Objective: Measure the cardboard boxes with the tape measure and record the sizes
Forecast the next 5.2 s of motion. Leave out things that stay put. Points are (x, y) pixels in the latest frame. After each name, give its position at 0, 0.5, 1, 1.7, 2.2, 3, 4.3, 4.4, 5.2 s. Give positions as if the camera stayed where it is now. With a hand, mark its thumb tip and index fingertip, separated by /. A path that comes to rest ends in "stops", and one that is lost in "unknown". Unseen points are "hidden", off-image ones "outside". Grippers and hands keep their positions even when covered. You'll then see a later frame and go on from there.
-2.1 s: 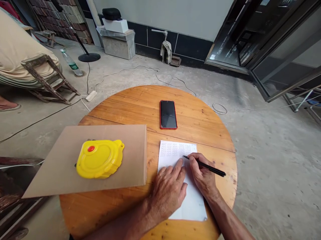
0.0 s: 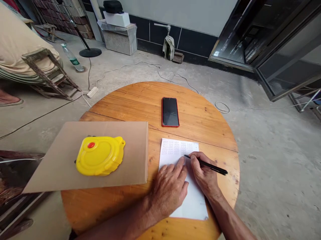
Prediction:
black pen: (207, 165) (207, 167) (217, 171) (209, 160) (208, 160) (208, 161) (208, 160) (208, 160) (215, 159)
right hand: (192, 155)/(189, 159) (192, 156)/(189, 158) (192, 155)/(189, 159) (196, 154)/(192, 157) (194, 155)/(190, 158) (195, 155)/(191, 159) (195, 155)/(191, 158) (195, 155)/(191, 158) (200, 148)/(197, 145)

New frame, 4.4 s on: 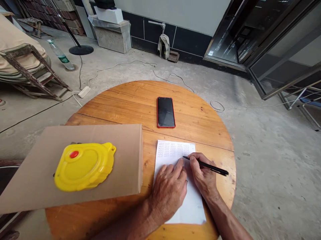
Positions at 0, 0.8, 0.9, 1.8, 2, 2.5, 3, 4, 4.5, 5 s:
black pen: (206, 165) (213, 165) (217, 170) outside outside stops
yellow tape measure: (84, 166) (84, 166) (84, 166) (84, 166) (84, 166) (80, 162) outside hidden hidden (158, 174)
brown cardboard box: (81, 167) (81, 167) (81, 167) (81, 167) (81, 167) (81, 167) (81, 167) (81, 167) (81, 167) (88, 172)
left hand: (183, 179)/(185, 172) (183, 179)/(186, 171) (184, 180)/(186, 172) (168, 226)/(170, 209) outside/(165, 227) outside unknown
right hand: (192, 156)/(188, 160) (197, 150)/(194, 146) (198, 150)/(194, 147) (194, 170)/(180, 162) (198, 168)/(185, 155) (63, 195)/(75, 146) unknown

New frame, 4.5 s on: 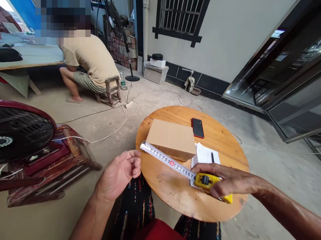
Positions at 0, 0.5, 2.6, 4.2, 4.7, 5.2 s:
yellow tape measure: (208, 183) (213, 141) hidden hidden hidden (224, 201)
brown cardboard box: (171, 140) (172, 142) (174, 156) (173, 154) (175, 152) (174, 151)
left hand: (131, 152)/(139, 155) (147, 142)/(143, 137) (146, 151)/(144, 143) (153, 159)/(150, 146) (157, 156)/(152, 145) (153, 160)/(138, 144)
right hand: (215, 192)/(194, 181) (208, 143)/(198, 140) unknown

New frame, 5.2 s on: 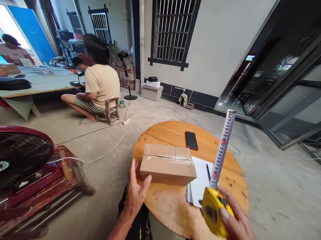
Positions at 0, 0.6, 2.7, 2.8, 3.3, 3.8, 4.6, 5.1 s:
yellow tape measure: (217, 211) (196, 155) hidden outside (182, 210) (170, 188) (163, 181) (165, 177)
brown cardboard box: (168, 165) (164, 165) (165, 158) stops
left hand: (148, 174)/(133, 160) (142, 159)/(138, 151) (142, 158)/(141, 156) (140, 158)/(138, 155) (149, 168)/(148, 166) (155, 171)/(156, 170) (154, 169)/(156, 169) (149, 171)/(153, 172)
right hand: (219, 206)/(213, 189) (199, 145)/(194, 146) unknown

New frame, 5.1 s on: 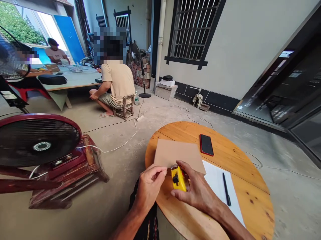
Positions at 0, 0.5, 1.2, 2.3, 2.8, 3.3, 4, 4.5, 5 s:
black pen: (226, 189) (226, 189) (226, 189) (239, 202) (236, 200) (233, 205) (243, 208) (243, 211) (215, 191)
yellow tape measure: (178, 179) (175, 150) (178, 147) stops
brown cardboard box: (180, 157) (180, 157) (175, 155) stops
left hand: (163, 171)/(167, 172) (152, 183)/(155, 183) (161, 166)/(153, 158) (210, 199)/(205, 205) (203, 191)/(204, 198) (199, 196)/(201, 201) (200, 202)/(205, 200) (197, 204)/(207, 205) unknown
right hand: (172, 191)/(175, 162) (172, 159)/(170, 141) (209, 167)/(206, 161) (240, 200)/(238, 208) (239, 201)/(236, 209) (236, 206)/(234, 214) (243, 208)/(241, 215) (243, 212)/(242, 220) (222, 194)/(212, 188)

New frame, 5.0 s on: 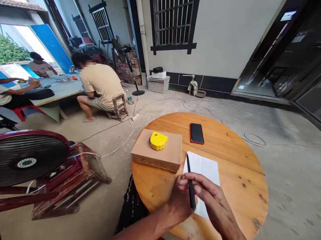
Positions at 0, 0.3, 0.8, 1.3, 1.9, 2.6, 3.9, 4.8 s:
black pen: (191, 183) (256, 192) (255, 200) (244, 184) (230, 182) (228, 168) (224, 168) (224, 169)
right hand: (195, 186)/(188, 179) (255, 194)/(246, 185) (249, 194)/(237, 187) (230, 176)/(228, 178) (220, 173)/(218, 176) (216, 163)/(214, 167) (213, 164)/(210, 168) (213, 165)/(211, 169)

